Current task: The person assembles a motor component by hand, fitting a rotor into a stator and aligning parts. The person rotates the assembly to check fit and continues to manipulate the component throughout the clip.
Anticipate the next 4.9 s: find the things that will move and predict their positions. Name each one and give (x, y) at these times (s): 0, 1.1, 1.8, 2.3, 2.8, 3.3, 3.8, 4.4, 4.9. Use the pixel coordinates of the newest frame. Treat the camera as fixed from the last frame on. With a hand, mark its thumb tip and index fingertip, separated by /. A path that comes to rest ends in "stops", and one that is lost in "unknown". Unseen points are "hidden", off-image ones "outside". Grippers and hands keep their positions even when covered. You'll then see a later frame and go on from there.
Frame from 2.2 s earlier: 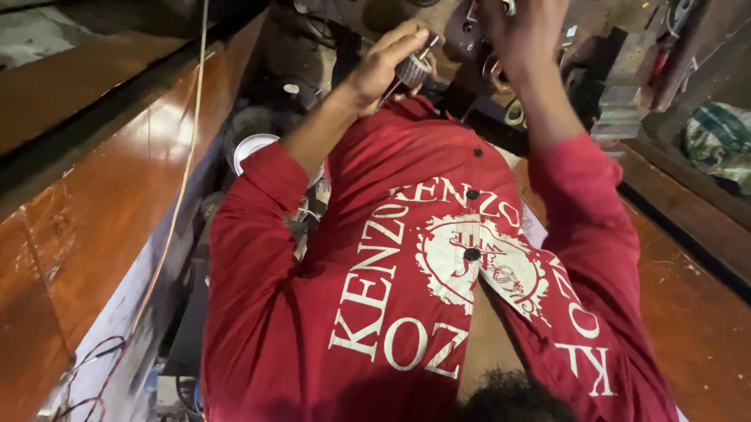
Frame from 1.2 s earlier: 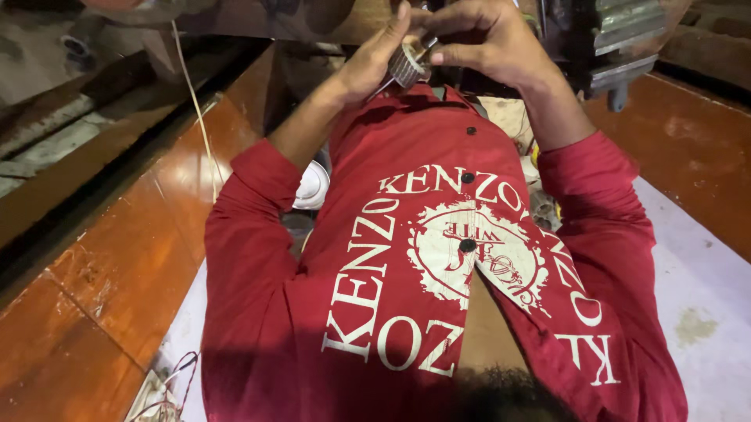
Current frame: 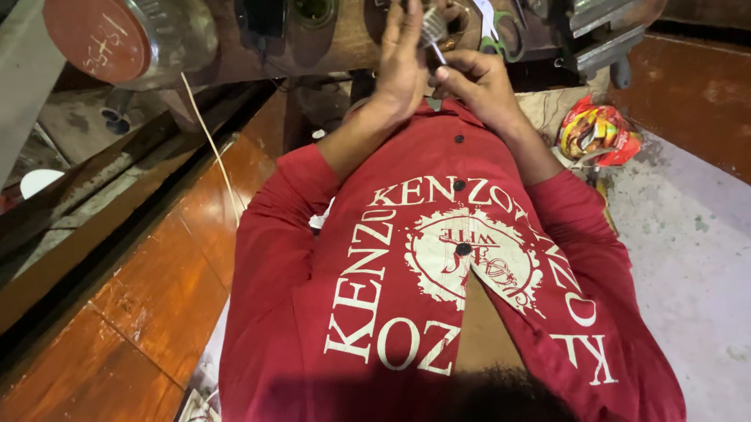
metal rotor with shaft: (432, 25) (417, 16) (427, 16) (457, 14) (473, 10) (427, 0) outside stops
left hand: (412, 8)/outside (425, 35)/outside (438, 35)/(424, 3) (461, 44)/outside outside outside (395, 9)/outside stops
right hand: (443, 71)/(436, 62) (420, 58)/outside (439, 44)/(448, 11) (467, 39)/outside (481, 31)/outside (442, 17)/outside (437, 8)/outside (411, 13)/outside (411, 6)/outside

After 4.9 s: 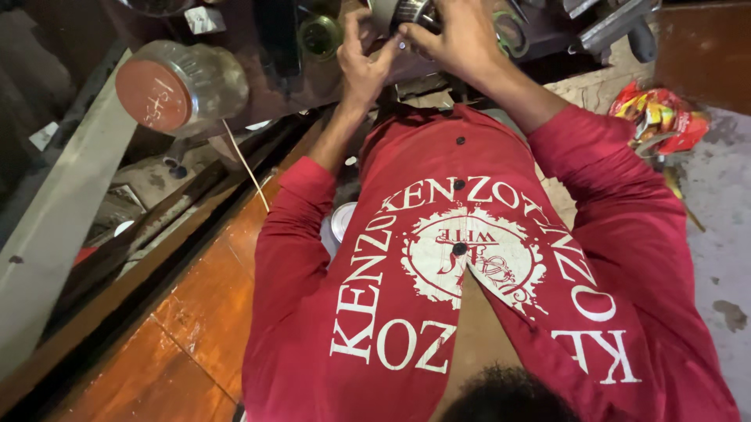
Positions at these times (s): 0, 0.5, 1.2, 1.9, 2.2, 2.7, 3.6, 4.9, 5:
metal rotor with shaft: (413, 12) (396, 14) (417, 20) (438, 18) (450, 21) (456, 20) hidden (465, 49) (465, 47)
stator with copper windings: (430, 37) (430, 37) (455, 36) (456, 48) (447, 45) (433, 44) (433, 42) (445, 58) (444, 57)
grey round motor end cover: (385, 13) (381, 19) (401, 21) (411, 26) (417, 30) (426, 29) (430, 27) (419, 51) (420, 50)
left hand: (398, 36)/(374, 9) (387, 40)/(374, 2) (405, 42)/(396, 3) (422, 39)/(417, 11) (435, 44)/(427, 13) (442, 49)/(435, 7) (443, 48)/(442, 4) (410, 48)/(439, 12) (412, 47)/(438, 2)
right hand: (406, 27)/(421, 15) (437, 65)/outside (463, 74)/outside (480, 77)/outside (479, 72)/outside (472, 74)/outside (457, 85)/outside (452, 98)/outside (443, 96)/outside

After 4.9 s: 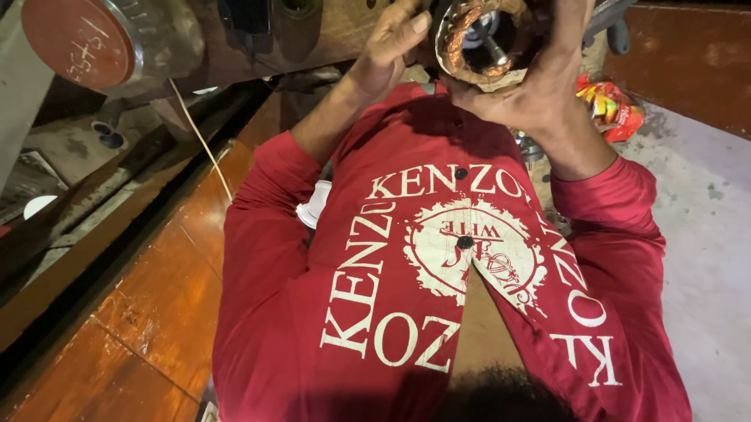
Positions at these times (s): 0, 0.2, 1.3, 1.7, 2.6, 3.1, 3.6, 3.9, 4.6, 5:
metal rotor with shaft: (479, 32) (478, 29) (463, 38) (461, 34) (331, 31) outside outside outside hidden hidden
stator with copper windings: (486, 41) (487, 40) (464, 48) (460, 47) (365, 25) outside outside outside outside outside
grey round motor end cover: (434, 28) (433, 26) (417, 28) (418, 29) (422, 31) outside outside (511, 13) outside outside
left hand: (422, 23)/outside (423, 22)/outside (398, 45)/outside (404, 46)/outside (328, 7)/(398, 28) outside (446, 27)/outside (487, 33)/outside outside outside
right hand: (460, 84)/outside (452, 81)/outside (451, 80)/(529, 8) (448, 82)/(497, 4) (480, 74)/(491, 29) (480, 60)/(490, 32) (520, 36)/(510, 24) (538, 52)/(528, 33) (558, 136)/(570, 122) (553, 26)/(554, 15)

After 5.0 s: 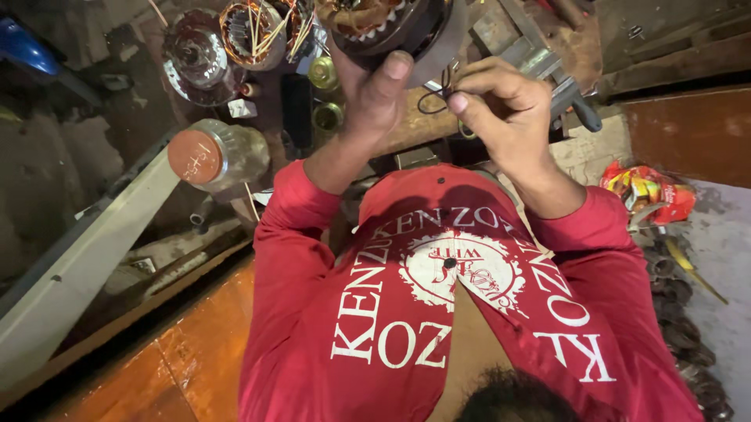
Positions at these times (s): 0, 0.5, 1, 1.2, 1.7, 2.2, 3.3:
stator with copper windings: (378, 20) (378, 16) (402, 19) (410, 17) (399, 26) (374, 21) (439, 25)
grey round motor end cover: (432, 52) (430, 47) (455, 43) (459, 47) (450, 55) (428, 48) (481, 83)
left hand: (399, 65)/outside (393, 52)/outside (425, 64)/outside (431, 73)/outside (422, 80)/outside (395, 68)/outside (450, 106)/outside
right hand: (460, 100)/(460, 94) (468, 115)/(468, 104) (466, 104)/(466, 103) (474, 117)/(477, 116) (475, 103)/(472, 89) (459, 83)/(471, 69) (440, 106)/outside

